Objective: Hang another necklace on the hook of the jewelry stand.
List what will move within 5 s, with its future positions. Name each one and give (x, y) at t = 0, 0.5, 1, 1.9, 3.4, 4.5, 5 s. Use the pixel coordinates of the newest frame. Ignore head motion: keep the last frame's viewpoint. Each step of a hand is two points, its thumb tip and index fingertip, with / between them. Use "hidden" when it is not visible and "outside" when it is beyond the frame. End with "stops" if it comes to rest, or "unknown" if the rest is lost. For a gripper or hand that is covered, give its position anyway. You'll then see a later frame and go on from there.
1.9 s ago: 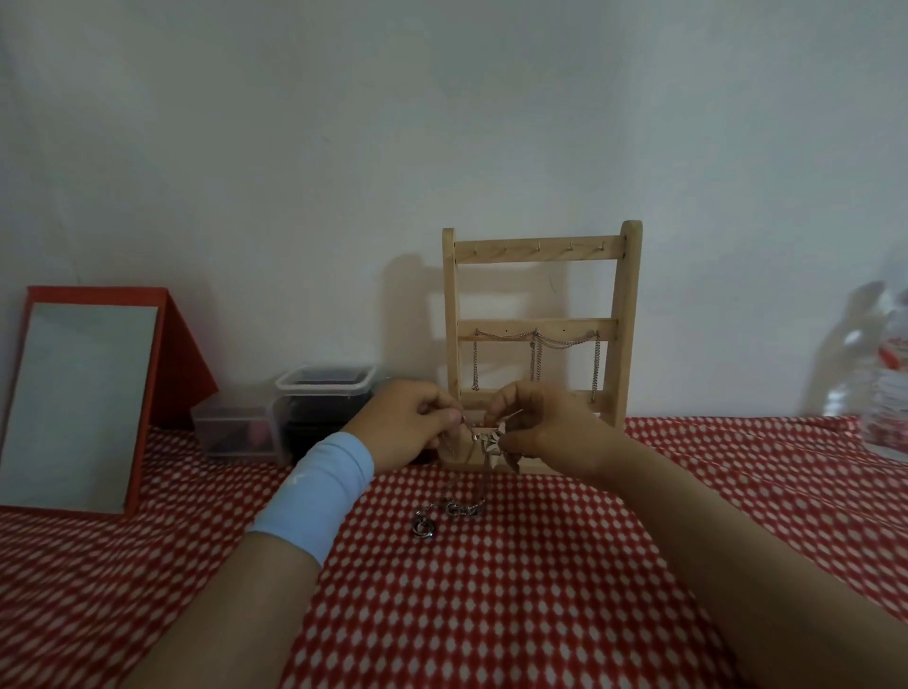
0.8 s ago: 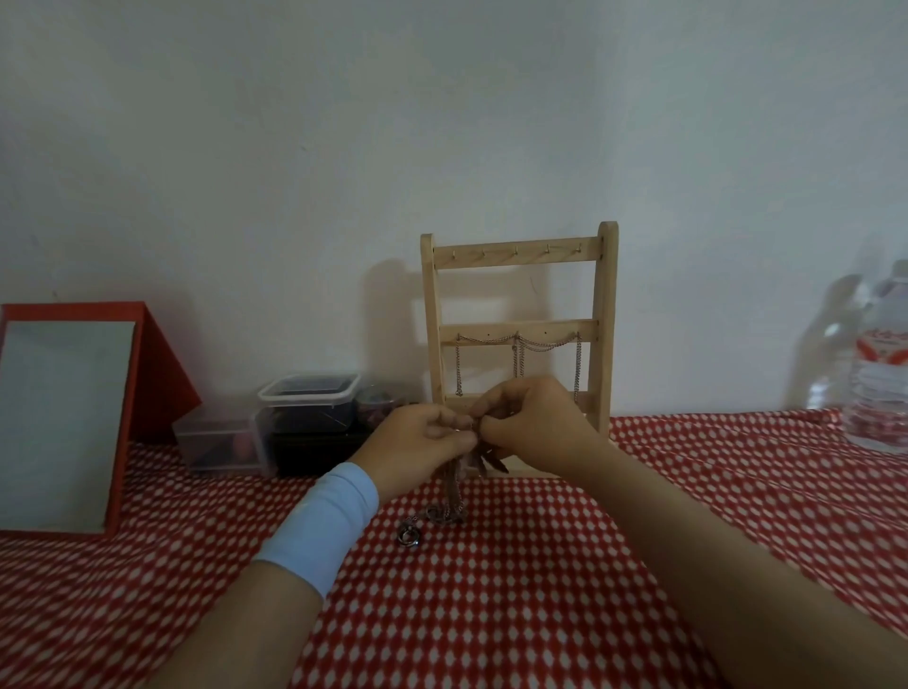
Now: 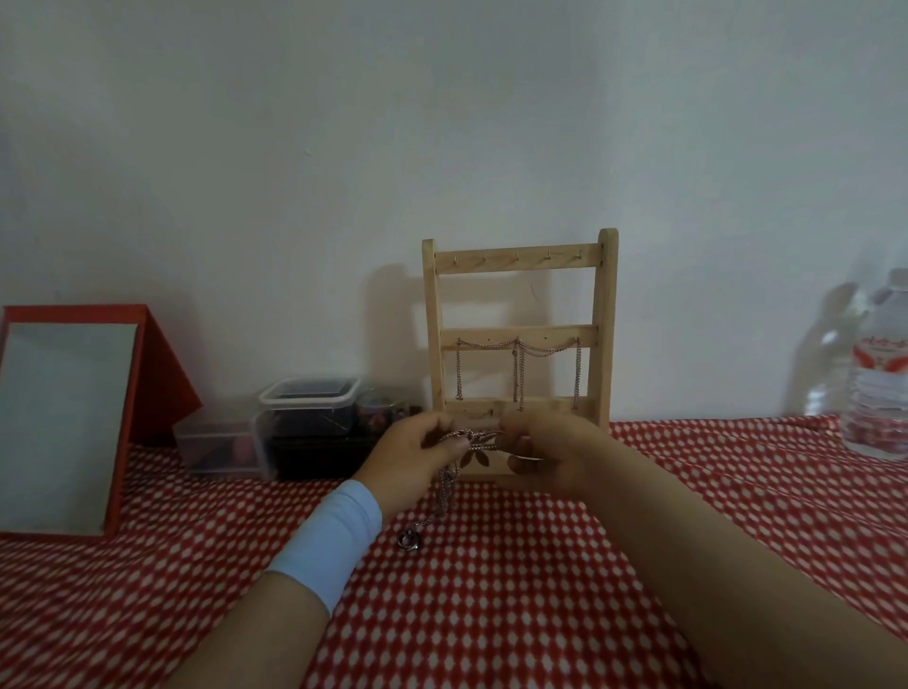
tangled silver necklaces with leaf and ring pendants: (451, 472) (451, 466) (466, 473) (455, 433) (474, 486) (460, 504) (461, 490)
left hand: (463, 438)/(471, 440) (453, 425)/(465, 421) (464, 433)/(465, 426) (418, 368)/(420, 371) (458, 457)/(453, 483) (427, 469)/(441, 474) (449, 471)/(457, 488)
right hand: (501, 448)/(491, 437) (480, 455)/(468, 448) (482, 427)/(481, 436) (455, 434)/(440, 443) (471, 443)/(473, 474) (482, 475)/(479, 497) (477, 460)/(477, 454)

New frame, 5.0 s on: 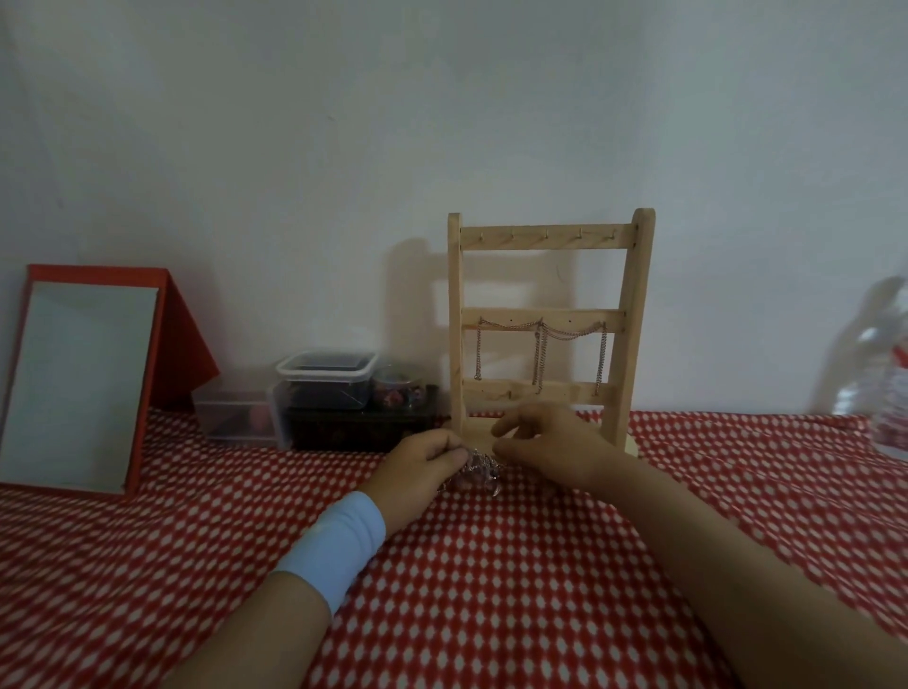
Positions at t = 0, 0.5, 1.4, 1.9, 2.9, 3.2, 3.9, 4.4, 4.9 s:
tangled silver necklaces with leaf and ring pendants: (477, 470) (449, 442) (502, 375) (509, 386) (499, 377) (495, 376) (510, 374) (517, 383) (518, 380)
left hand: (465, 451)/(473, 468) (457, 405)/(471, 416) (503, 316)/(515, 323) (499, 359)/(515, 344) (500, 321)/(505, 326) (500, 302)/(504, 319) (510, 297)/(513, 316) (505, 316)/(505, 322) (508, 298)/(516, 304)
right hand: (494, 441)/(493, 435) (494, 426)/(479, 416) (517, 252)/(526, 306) (525, 301)/(552, 298) (521, 299)/(516, 316) (520, 292)/(520, 319) (510, 317)/(512, 325) (508, 312)/(510, 329) (519, 304)/(516, 305)

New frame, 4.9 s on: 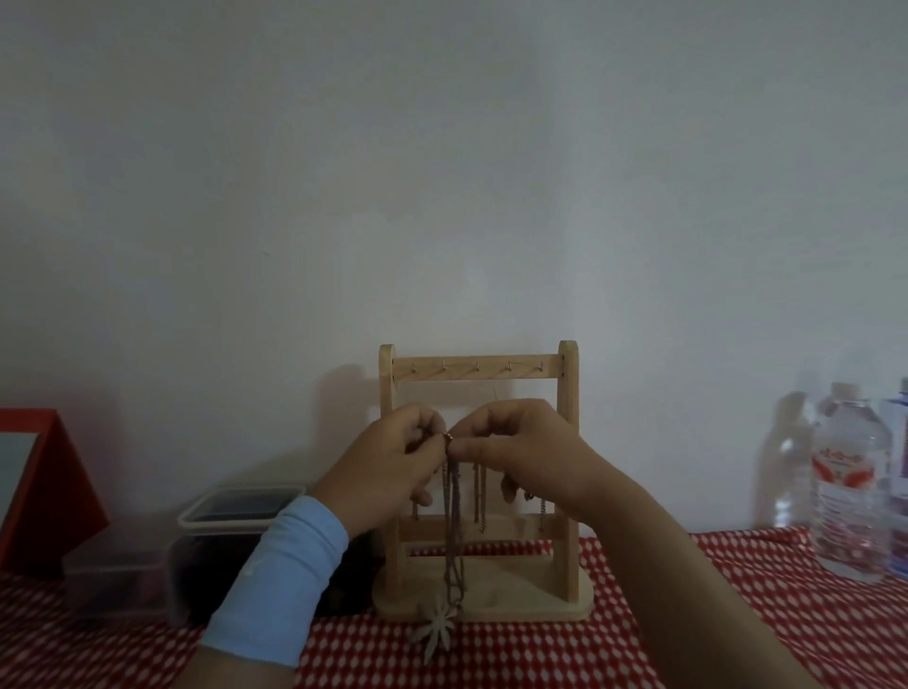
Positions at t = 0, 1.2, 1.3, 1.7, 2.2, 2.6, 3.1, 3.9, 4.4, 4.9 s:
tangled silver necklaces with leaf and ring pendants: (453, 533) (453, 520) (450, 508) (453, 528) (462, 545) (449, 566) (433, 570) (414, 584) (425, 610) (409, 636)
left hand: (441, 436)/(448, 443) (462, 450)/(468, 442) (449, 442)/(460, 443) (449, 421)/(450, 440) (442, 453)/(456, 482) (454, 472)/(461, 505) (438, 477)/(424, 469) (428, 496)/(430, 491) (447, 499)/(420, 532) (410, 546)/(417, 591)
right hand: (451, 445)/(448, 446) (471, 413)/(463, 435) (474, 411)/(466, 438) (457, 413)/(453, 450) (440, 440)/(460, 454) (447, 487)/(443, 482) (441, 493)/(441, 510) (429, 487)/(434, 503) (440, 527)/(444, 543) (409, 530)/(424, 571)

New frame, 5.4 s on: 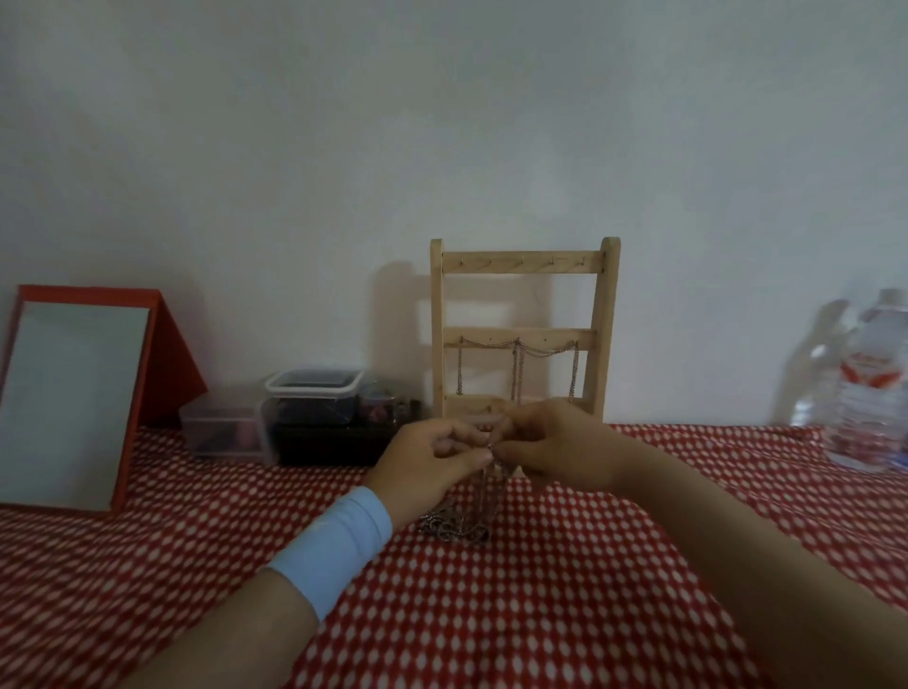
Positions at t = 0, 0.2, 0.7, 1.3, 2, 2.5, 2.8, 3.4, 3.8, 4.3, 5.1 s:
tangled silver necklaces with leaf and ring pendants: (471, 504) (485, 512) (487, 521) (494, 530) (495, 533) (497, 521) (503, 506) (492, 470) (471, 514) (471, 524) (490, 499)
left hand: (489, 453)/(491, 445) (491, 464)/(504, 462) (486, 493)/(492, 511) (491, 474)/(506, 474) (496, 491)/(499, 476) (483, 493)/(487, 493) (464, 502)/(471, 517) (456, 436)/(436, 449) (433, 475)/(435, 477) (434, 478)/(456, 470) (488, 445)/(497, 459)
right hand: (495, 447)/(493, 455) (503, 458)/(505, 472) (504, 488)/(506, 507) (503, 469)/(509, 490) (494, 482)/(495, 493) (515, 464)/(522, 507) (539, 422)/(537, 442) (542, 436)/(551, 441) (532, 475)/(528, 465) (447, 513)/(473, 504) (513, 403)/(522, 432)

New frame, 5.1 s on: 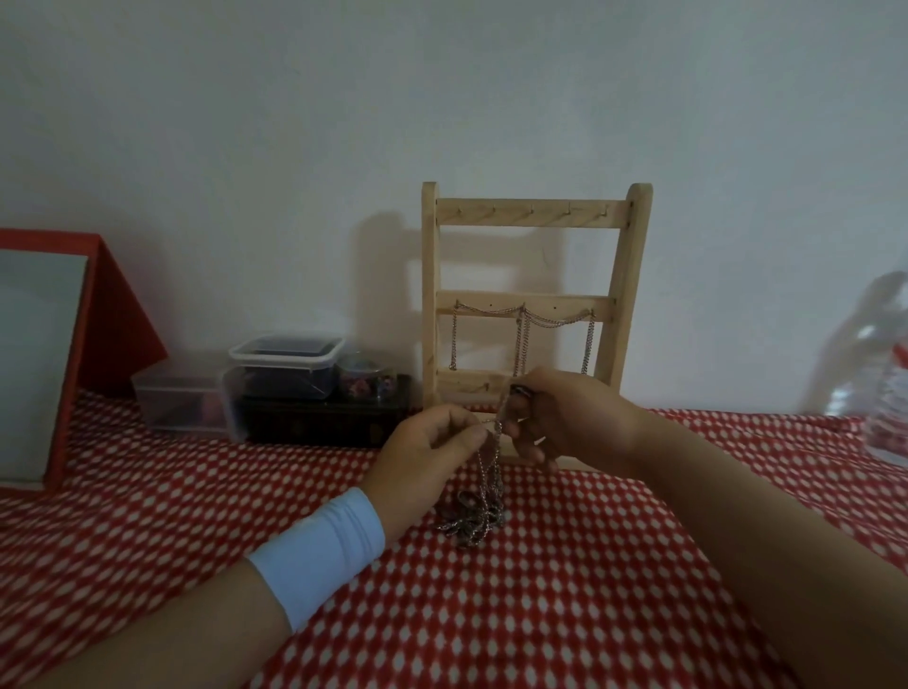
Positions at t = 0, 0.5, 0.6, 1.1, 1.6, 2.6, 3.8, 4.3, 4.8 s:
tangled silver necklaces with leaf and ring pendants: (482, 490) (465, 468) (460, 466) (450, 493) (459, 473) (466, 448) (481, 533) (470, 458) (463, 481)
left hand: (482, 428)/(493, 444) (447, 408)/(477, 401) (449, 413)/(481, 392) (468, 430)/(475, 415) (404, 360)/(429, 371) (397, 344)/(419, 362) (485, 472)/(488, 458) (471, 450)/(461, 489) (444, 481)/(465, 475)
right hand: (513, 380)/(523, 414) (499, 407)/(508, 436) (495, 411)/(508, 442) (462, 402)/(463, 435) (503, 402)/(517, 429) (504, 393)/(503, 417) (480, 431)/(477, 426) (534, 328)/(536, 343) (515, 493)/(503, 484)

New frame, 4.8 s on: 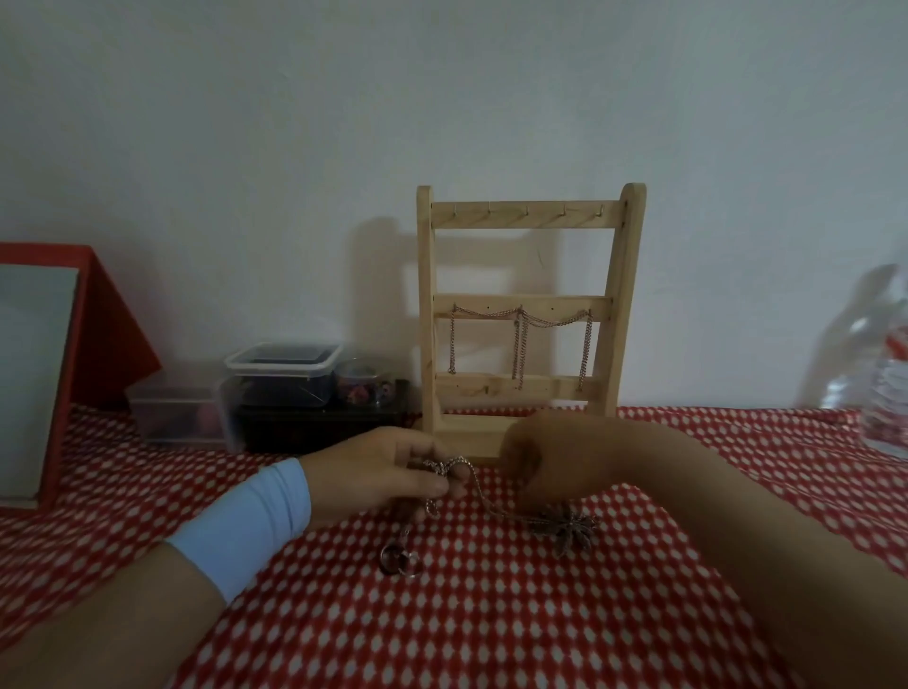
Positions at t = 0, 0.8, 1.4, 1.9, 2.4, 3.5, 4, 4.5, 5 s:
tangled silver necklaces with leaf and ring pendants: (465, 486) (460, 468) (469, 451) (451, 427) (461, 435) (478, 357) (492, 251) (498, 271) (488, 287)
left hand: (446, 486)/(467, 479) (453, 442)/(462, 441) (473, 451)/(447, 457) (424, 398)/(426, 412) (453, 423)/(445, 428) (459, 359)/(474, 359) (475, 230)/(485, 237) (488, 252)/(498, 254) (483, 270)/(487, 229)
right hand: (518, 495)/(505, 488) (466, 444)/(470, 462) (462, 413)/(477, 441) (456, 414)/(464, 441) (457, 419)/(485, 452) (490, 347)/(503, 381) (511, 238)/(504, 258) (509, 248)/(499, 252) (489, 268)/(489, 283)

